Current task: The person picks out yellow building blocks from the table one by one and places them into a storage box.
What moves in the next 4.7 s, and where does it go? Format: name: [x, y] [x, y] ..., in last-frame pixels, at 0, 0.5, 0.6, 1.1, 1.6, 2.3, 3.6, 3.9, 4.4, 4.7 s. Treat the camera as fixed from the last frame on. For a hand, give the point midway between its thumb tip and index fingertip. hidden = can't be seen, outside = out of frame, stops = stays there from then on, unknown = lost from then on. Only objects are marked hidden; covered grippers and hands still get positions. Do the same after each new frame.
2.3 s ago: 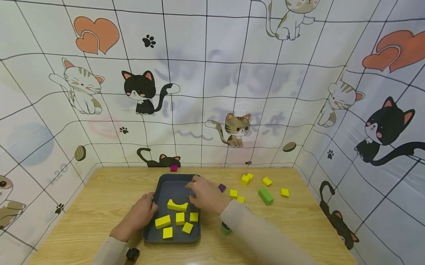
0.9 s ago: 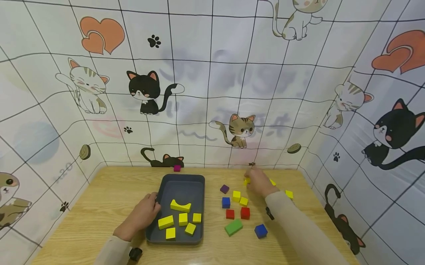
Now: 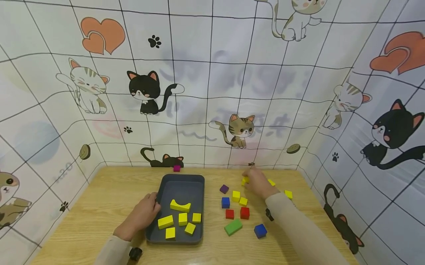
yellow cube block: [246, 180] [235, 179] [232, 179] [211, 187] [197, 200] [196, 203] stops
right hand: [246, 180] [235, 180] [232, 180] [210, 189] [197, 201] [199, 200] [233, 194] [234, 196] [234, 195] [231, 192]

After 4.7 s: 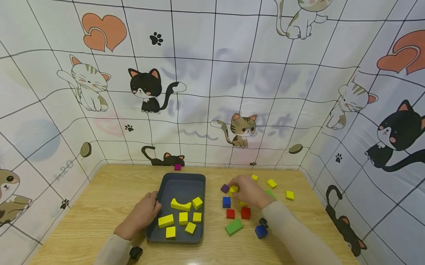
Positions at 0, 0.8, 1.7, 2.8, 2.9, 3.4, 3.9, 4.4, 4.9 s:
yellow cube block: [234, 189] [206, 185] [184, 195] stops
flat yellow block: [272, 183] [272, 183] [272, 183] [272, 183] [272, 183] [272, 183] [272, 183] [266, 181] [260, 179]
right hand: [233, 192] [206, 186] [183, 195] [216, 182] [223, 180] [258, 177] [267, 182] [267, 183] [260, 180]

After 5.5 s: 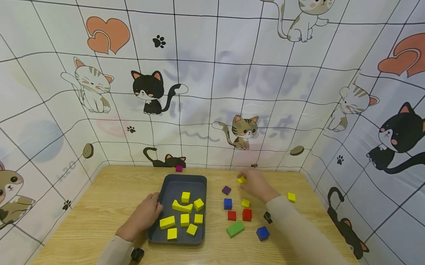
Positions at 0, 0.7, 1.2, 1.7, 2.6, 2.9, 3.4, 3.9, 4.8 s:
flat yellow block: [242, 180] [212, 183] [199, 189] [198, 192] stops
right hand: [242, 182] [212, 186] [199, 192] [197, 195] [202, 189] [210, 185] [231, 180] [246, 179] [250, 185]

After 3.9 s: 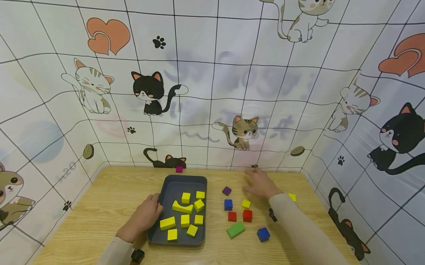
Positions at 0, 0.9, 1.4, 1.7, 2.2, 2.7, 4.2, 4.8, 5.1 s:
small yellow cube block: hidden [250, 182] [246, 181] [239, 180] [225, 178] [210, 179] [200, 184] stops
right hand: [247, 179] [251, 185] [245, 184] [238, 183] [224, 181] [210, 182] [200, 183] [200, 184] [203, 184]

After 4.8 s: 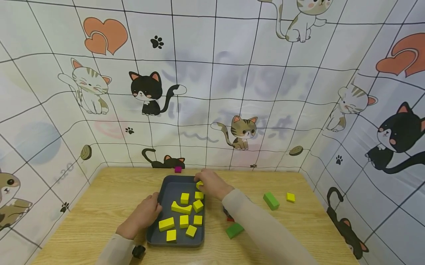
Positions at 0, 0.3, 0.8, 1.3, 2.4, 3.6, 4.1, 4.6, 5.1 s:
small yellow block: [245, 204] [245, 204] [245, 204] [245, 204] hidden [244, 201] [243, 200] [239, 196] [234, 192]
right hand: [199, 184] [202, 184] [213, 186] [229, 189] [242, 198] [243, 204] [243, 202] [240, 198] [232, 195]

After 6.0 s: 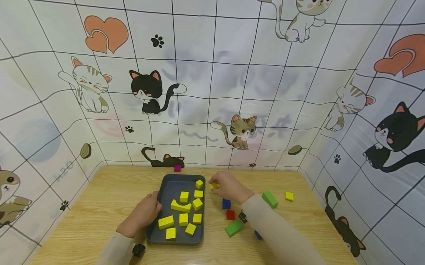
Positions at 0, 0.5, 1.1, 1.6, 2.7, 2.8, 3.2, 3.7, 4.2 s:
small yellow block: [214, 186] [204, 185] [193, 186] [190, 186] [191, 190] stops
right hand: [213, 187] [203, 187] [192, 187] [189, 188] [190, 190] [191, 190] [197, 190] [207, 187] [221, 188]

